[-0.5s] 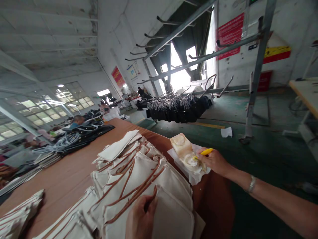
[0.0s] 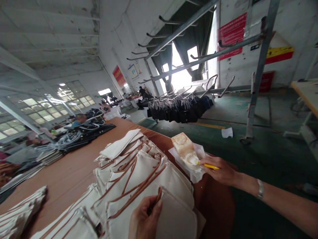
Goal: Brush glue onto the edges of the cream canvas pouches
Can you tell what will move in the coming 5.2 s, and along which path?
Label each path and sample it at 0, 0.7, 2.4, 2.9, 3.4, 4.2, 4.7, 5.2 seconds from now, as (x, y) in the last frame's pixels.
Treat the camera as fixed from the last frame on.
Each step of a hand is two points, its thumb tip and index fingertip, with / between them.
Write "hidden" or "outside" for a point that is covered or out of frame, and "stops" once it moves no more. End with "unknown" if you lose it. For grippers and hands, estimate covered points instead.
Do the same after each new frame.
yellow-handled glue brush: (203, 164) (205, 177) (220, 209) (211, 192) (207, 183) (214, 170) (201, 174) (205, 170)
cream canvas pouch with brown zipper: (171, 220) outside hidden hidden outside (83, 225) stops
cream canvas pouch with brown zipper: (152, 187) (152, 187) (152, 187) (152, 187) (152, 187) (172, 194) (201, 233) (202, 237)
left hand: (161, 200)/(161, 200) (166, 218)/(169, 215) unknown
right hand: (202, 166)/(200, 166) (203, 167)/(203, 174) (212, 204)/(221, 212) unknown

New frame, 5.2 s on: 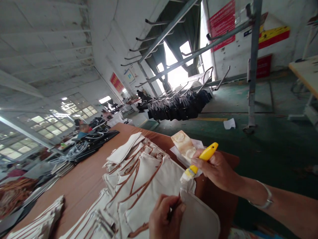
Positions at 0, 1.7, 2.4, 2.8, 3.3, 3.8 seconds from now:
yellow-handled glue brush: (198, 165) (233, 145) (197, 178) (188, 191) (186, 192) (192, 184)
cream canvas pouch with brown zipper: (194, 221) outside stops
cream canvas pouch with brown zipper: (152, 193) (152, 193) outside outside outside outside
left hand: (182, 205)/(181, 203) (96, 224)/(114, 230) (166, 213)/(166, 218) (176, 223)/(178, 225) (183, 228)/(183, 232) (185, 235)/(185, 238)
right hand: (193, 161)/(197, 168) (233, 135)/(234, 142) (194, 168)/(197, 173) (181, 186)/(187, 191) (181, 187)/(187, 192) (185, 182)/(190, 188)

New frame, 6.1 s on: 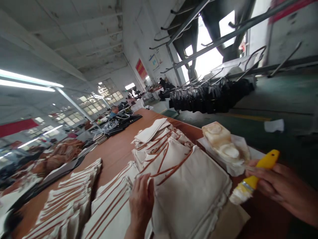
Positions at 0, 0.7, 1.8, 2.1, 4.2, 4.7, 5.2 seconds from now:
yellow-handled glue brush: (254, 179) hidden (282, 151) (275, 152) (254, 152) (288, 148) (302, 180)
cream canvas pouch with brown zipper: (190, 191) (211, 176) (253, 204) (256, 208) hidden (239, 211) (238, 216)
left hand: (153, 181)/(152, 175) (195, 154)/(195, 155) (227, 185)/(224, 186) (228, 189)/(225, 187) unknown

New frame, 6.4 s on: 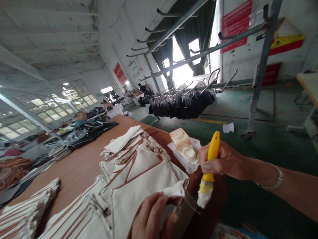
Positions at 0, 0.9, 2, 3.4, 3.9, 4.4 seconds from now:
yellow-handled glue brush: (209, 171) (211, 164) (184, 167) hidden hidden (192, 173)
cream canvas pouch with brown zipper: (140, 193) (164, 217) (173, 216) outside outside outside
right hand: (204, 170)/(208, 173) (209, 155)/(211, 162) (180, 164)/(183, 169) unknown

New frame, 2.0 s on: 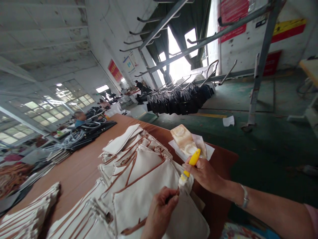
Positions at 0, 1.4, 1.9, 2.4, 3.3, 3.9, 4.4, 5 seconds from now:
yellow-handled glue brush: (189, 168) hidden hidden (198, 173) (207, 159) (191, 154) (199, 155) (209, 177)
cream canvas pouch with brown zipper: (180, 220) outside outside outside hidden hidden hidden hidden
cream canvas pouch with brown zipper: (144, 193) (144, 193) (144, 193) (144, 193) (171, 193) (185, 217) (189, 221) (190, 238)
left hand: (178, 196)/(181, 199) (182, 222)/(170, 219) outside (99, 227)/(98, 216) (165, 171)/(166, 174) (179, 191)/(176, 199) (180, 196)/(180, 198) (186, 214)/(185, 217)

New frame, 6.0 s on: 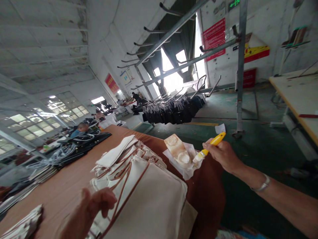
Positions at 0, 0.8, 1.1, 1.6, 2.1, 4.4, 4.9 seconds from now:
yellow-handled glue brush: (208, 149) (189, 165) (191, 158) (192, 161) (188, 167) (214, 166) (202, 167)
cream canvas pouch with brown zipper: (157, 204) (174, 213) (177, 215) (182, 214) (186, 214) (156, 238) outside
left hand: (88, 187)/(110, 203) (167, 191)/(165, 194) (170, 192)/(168, 192) (175, 193)/(176, 193) (181, 191)/(182, 189) (176, 219)/(162, 223) (40, 238)/outside
right hand: (205, 144)/(206, 149) (186, 167)/(188, 170) (188, 156)/(189, 161) (188, 157)/(191, 162) (182, 166)/(186, 169) (207, 154)/(210, 161) unknown

